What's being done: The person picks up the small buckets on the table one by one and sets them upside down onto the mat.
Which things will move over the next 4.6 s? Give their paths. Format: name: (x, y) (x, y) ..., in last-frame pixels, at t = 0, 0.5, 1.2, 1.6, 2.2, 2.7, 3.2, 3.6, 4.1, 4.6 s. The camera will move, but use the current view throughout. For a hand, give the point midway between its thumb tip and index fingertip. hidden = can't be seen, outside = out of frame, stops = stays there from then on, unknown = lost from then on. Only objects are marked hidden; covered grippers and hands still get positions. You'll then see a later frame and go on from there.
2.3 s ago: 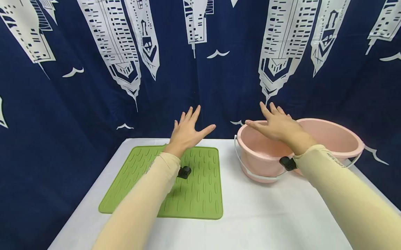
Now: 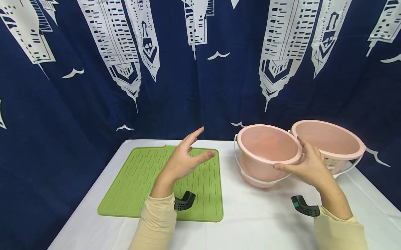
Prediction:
small pink bucket with white handle: (268, 156) (267, 156) (267, 157) (267, 157) (261, 156) (257, 153) (250, 150) (246, 152) (246, 155) (245, 157)
left hand: (213, 138) (213, 140) (216, 142) (217, 143) (218, 145) (217, 145) (219, 147) (220, 151) (220, 152) (219, 155)
right hand: (291, 149) (288, 149) (289, 152) (288, 151) (285, 151) (280, 151) (275, 151) (274, 154) (278, 158) (277, 161)

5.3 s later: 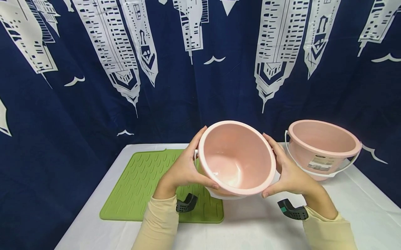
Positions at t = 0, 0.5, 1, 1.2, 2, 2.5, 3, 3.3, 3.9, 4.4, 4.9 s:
small pink bucket with white handle: (236, 159) (237, 160) (236, 160) (237, 160) (236, 156) (236, 156) (244, 148) (248, 143) (248, 142) (243, 142) (234, 142)
left hand: (215, 155) (217, 156) (215, 155) (215, 154) (211, 149) (210, 148) (208, 148) (210, 149) (217, 155) (218, 153) (210, 149)
right hand: (268, 164) (269, 164) (270, 164) (268, 164) (268, 158) (268, 158) (279, 150) (287, 146) (290, 144) (287, 145) (283, 147)

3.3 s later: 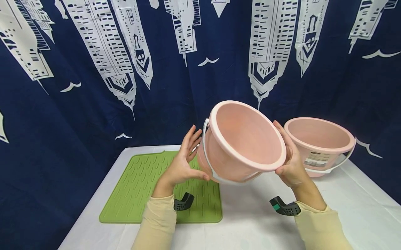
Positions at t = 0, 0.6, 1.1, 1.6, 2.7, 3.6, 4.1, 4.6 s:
small pink bucket with white handle: (242, 142) (241, 141) (237, 141) (227, 142) (230, 159) (235, 168) (233, 170) (232, 171)
left hand: (204, 149) (212, 155) (213, 153) (204, 149) (215, 158) (223, 165) (226, 165) (227, 166)
right hand: (280, 144) (282, 142) (280, 143) (276, 145) (277, 145) (254, 159) (244, 165) (240, 170)

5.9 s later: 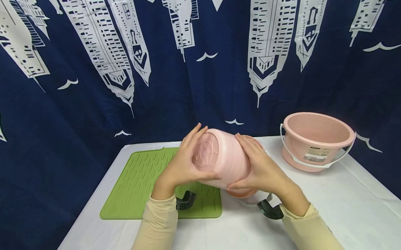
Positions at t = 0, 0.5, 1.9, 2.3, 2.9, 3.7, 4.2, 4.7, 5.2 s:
small pink bucket with white handle: (226, 161) (225, 159) (224, 154) (222, 154) (229, 158) (232, 156) (228, 155) (223, 154) (223, 153)
left hand: (218, 152) (213, 148) (206, 145) (206, 144) (213, 151) (215, 148) (212, 145) stops
right hand: (235, 161) (238, 158) (242, 153) (241, 154) (254, 149) (252, 149) (249, 147) (244, 149) (244, 148)

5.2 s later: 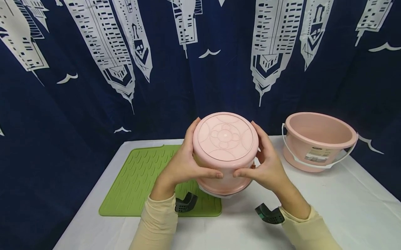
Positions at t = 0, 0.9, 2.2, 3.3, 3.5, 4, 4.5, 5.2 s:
small pink bucket with white handle: (226, 152) (210, 149) (139, 149) (135, 159) stops
left hand: (214, 144) (203, 137) (134, 129) (121, 147) (120, 142) (144, 121) (201, 136) (217, 145)
right hand: (247, 147) (250, 143) (273, 135) (273, 135) (273, 135) (278, 133) (284, 132) (281, 135)

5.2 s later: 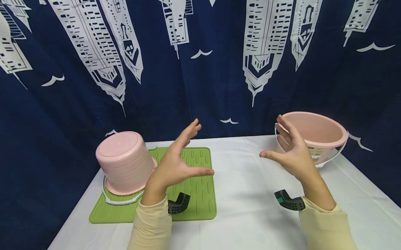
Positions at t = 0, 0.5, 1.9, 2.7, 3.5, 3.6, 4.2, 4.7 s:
small pink bucket with white handle and label: (314, 139) (314, 139) (314, 139) (309, 142) (283, 128) (276, 126) (244, 128) (235, 134)
left hand: (210, 147) (216, 153) (224, 166) (224, 168) (223, 168) (224, 168) (216, 151) (209, 143)
right hand: (274, 135) (277, 136) (342, 138) (336, 137) (310, 130) (304, 129) (274, 132) (269, 140)

